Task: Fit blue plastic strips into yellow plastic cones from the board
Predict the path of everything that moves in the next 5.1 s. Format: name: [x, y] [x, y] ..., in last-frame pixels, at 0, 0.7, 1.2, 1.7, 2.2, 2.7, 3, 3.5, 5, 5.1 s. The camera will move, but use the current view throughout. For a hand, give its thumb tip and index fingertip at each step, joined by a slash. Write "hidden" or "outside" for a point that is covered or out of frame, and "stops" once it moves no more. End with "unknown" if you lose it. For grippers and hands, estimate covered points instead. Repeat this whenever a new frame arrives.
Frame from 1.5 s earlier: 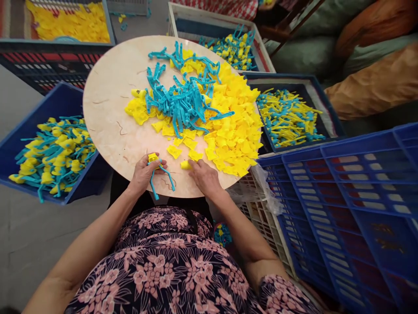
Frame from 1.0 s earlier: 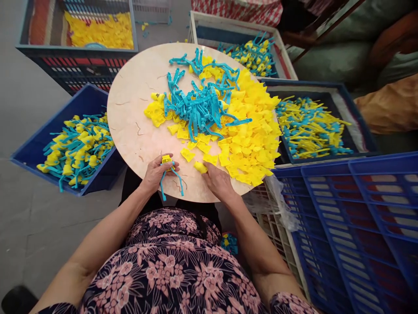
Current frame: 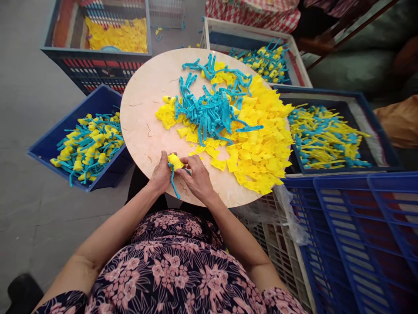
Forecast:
yellow plastic piece with two blue strips: [171, 163] [171, 160] [174, 166] [169, 160] [169, 164] [169, 163] [169, 166] [175, 171] hidden hidden
yellow plastic cone: [176, 161] [174, 167] [176, 164] [171, 168] [171, 165] [171, 166] [174, 172] [180, 178] hidden hidden
left hand: [166, 148]/[177, 154] [180, 156]/[177, 158] [179, 153]/[180, 158] [176, 154]/[176, 159] [171, 151]/[173, 157] [171, 153]/[172, 156] [172, 160]/[174, 161] [179, 175]/[185, 167] unknown
right hand: [178, 168]/[178, 163] [178, 167]/[174, 164] [181, 166]/[176, 163] [176, 167]/[171, 166] [179, 172]/[178, 167] [179, 172]/[177, 168] [173, 178]/[174, 171] [171, 184]/[176, 183] [196, 174]/[197, 169] [195, 174]/[197, 169]

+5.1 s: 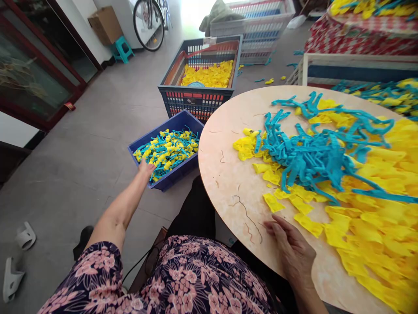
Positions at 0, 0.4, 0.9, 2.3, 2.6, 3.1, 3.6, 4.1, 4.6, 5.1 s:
small yellow plastic piece: hidden hidden hidden [276, 201] [271, 200] [263, 200] [254, 200] [249, 195] [253, 189] [253, 191]
blue plastic strip: hidden hidden hidden hidden hidden hidden [282, 178] [266, 176] [256, 203] [260, 205]
left hand: [144, 155]/[149, 156] [204, 170]/[203, 163] [261, 191]/[260, 184] [277, 214]/[275, 212] [278, 196]/[277, 197] [270, 196]/[269, 198] [260, 192]/[257, 195] [250, 184]/[256, 189] [250, 182]/[258, 184] [252, 184]/[259, 186]
right hand: [274, 223]/[273, 215] [278, 212]/[274, 206] [269, 179]/[267, 180] [292, 209]/[279, 205] [275, 211]/[266, 206] [308, 175]/[308, 175] [302, 189]/[291, 181] [278, 175]/[271, 178] [261, 208]/[253, 203] [261, 214]/[253, 208]

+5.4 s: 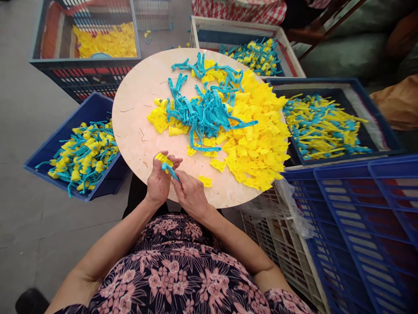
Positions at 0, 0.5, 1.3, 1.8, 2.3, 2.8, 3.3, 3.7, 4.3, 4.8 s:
small yellow plastic piece: [162, 160] [161, 160] [169, 159] [171, 159] [172, 160] [171, 159] [170, 159] [168, 158] [173, 161] [170, 157]
blue plastic strip: [170, 171] [169, 172] [174, 182] [169, 182] [170, 183] [172, 182] [173, 181] [173, 184] [171, 187] [167, 184]
blue plastic strip: [206, 149] [206, 149] [206, 149] [212, 140] [185, 157] [181, 163] [180, 164] [176, 166] [186, 181] [184, 178]
yellow plastic cone: [205, 181] [205, 181] [205, 181] [205, 181] [205, 181] [205, 181] [205, 181] [205, 181] [205, 181] [204, 170]
left hand: [158, 156]/[167, 154] [155, 158]/[164, 155] [172, 158]/[170, 151] [172, 157]/[175, 153] [174, 159]/[177, 154] [173, 158]/[175, 152] [174, 158]/[174, 153] [176, 159]/[173, 152] [182, 166]/[180, 158] [179, 163]/[178, 155]
right hand: [173, 179]/[169, 177] [170, 180]/[167, 175] [199, 157]/[196, 153] [208, 144]/[203, 143] [182, 172]/[182, 169] [186, 170]/[181, 164] [186, 173]/[183, 171] [183, 175]/[180, 170] [211, 185]/[212, 172] [203, 173]/[203, 174]

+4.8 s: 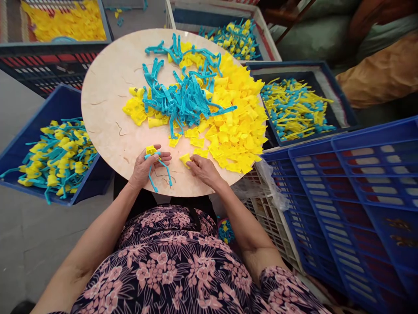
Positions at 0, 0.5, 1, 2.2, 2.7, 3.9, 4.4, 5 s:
small yellow plastic piece: [151, 151] [154, 152] [151, 150] [150, 151] [150, 150] [146, 156] [152, 157] [144, 155]
blue plastic strip: [151, 178] [151, 180] [153, 176] [158, 173] [151, 172] [154, 180] [156, 180] [159, 181]
blue plastic strip: [167, 170] [167, 173] [167, 169] hidden [168, 164] [163, 166] [169, 165] [160, 164]
yellow plastic cone: [185, 160] [178, 162] [171, 156] [149, 151] [147, 152] [153, 160] [164, 160] [156, 159]
left hand: [161, 155]/[160, 148] [161, 157]/[163, 150] [159, 152]/[158, 146] [136, 140]/[159, 143] [151, 141]/[156, 147] [150, 154]/[153, 152] [158, 160]/[163, 150] [154, 154]/[156, 155]
right hand: [188, 163]/[188, 165] [187, 165]/[177, 167] [174, 163]/[176, 158] [156, 157]/[159, 155] [157, 153]/[156, 154] [151, 172]/[157, 158] [153, 168]/[157, 160] [156, 166]/[162, 167]

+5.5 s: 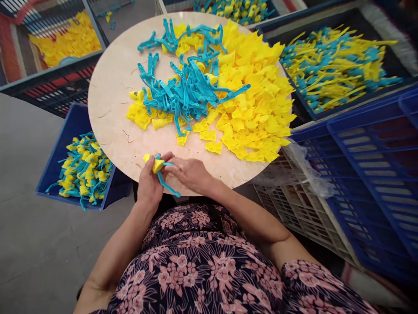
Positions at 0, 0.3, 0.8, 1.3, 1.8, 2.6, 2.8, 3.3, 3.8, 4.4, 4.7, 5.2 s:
small yellow plastic piece: [148, 159] [151, 159] [142, 156] [138, 162] [164, 172] [92, 196] hidden hidden hidden hidden hidden hidden
blue plastic strip: [167, 186] [163, 178] [159, 176] [160, 186] [170, 206] [115, 207] hidden hidden hidden hidden hidden hidden
blue plastic strip: [169, 165] [171, 155] [182, 162] [175, 171] [183, 185] [117, 190] hidden hidden hidden hidden hidden hidden
yellow plastic cone: [158, 165] [156, 160] [154, 162] [150, 168] [173, 182] [101, 196] hidden hidden hidden hidden hidden hidden
yellow plastic cone: hidden hidden hidden hidden hidden hidden hidden hidden [156, 133] [178, 147] [183, 156] [184, 154]
left hand: [154, 155]/[160, 157] [143, 148]/[156, 151] [146, 152]/[156, 154] [143, 160]/[152, 157] [180, 178]/[180, 168] [85, 190]/[99, 189] [25, 205]/[53, 191] [105, 175]/[104, 171] [140, 159]/[140, 154] [155, 163]/[155, 157] [153, 155]/[152, 149] [165, 149]/[163, 140]
right hand: [164, 167]/[167, 169] [173, 175]/[172, 187] [161, 183]/[164, 190] [173, 191]/[166, 186] [169, 191]/[167, 183] [187, 171]/[186, 162] [187, 171]/[188, 162] [178, 162]/[178, 158] [156, 138]/[157, 126] [184, 151]/[177, 142] [197, 158]/[188, 147] [195, 136]/[196, 135]

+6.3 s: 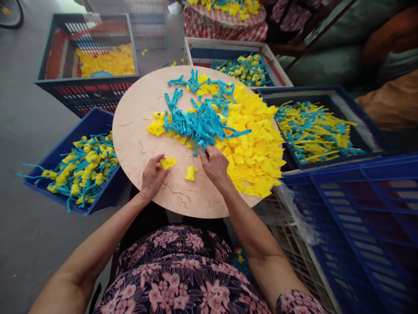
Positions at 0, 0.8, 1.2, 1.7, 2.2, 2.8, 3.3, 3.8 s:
small yellow plastic piece: [168, 163] [178, 171] [180, 170] [174, 169] [173, 175] [165, 175] stops
blue plastic strip: [199, 149] [203, 186] [201, 194] [185, 178] [183, 179] [175, 184] [171, 185] [171, 183]
left hand: [169, 168]/[163, 155] [175, 175]/[176, 165] [175, 173]/[176, 169] [180, 174]/[180, 170] [171, 173]/[178, 170] [163, 171]/[173, 168] [159, 171]/[170, 169] [164, 173]/[168, 169]
right hand: [200, 149]/[202, 157] [208, 190]/[196, 188] [204, 184]/[198, 186] [192, 182]/[186, 183] [182, 183]/[182, 182] [177, 193]/[173, 189] [172, 194]/[172, 199] [173, 193]/[172, 193]

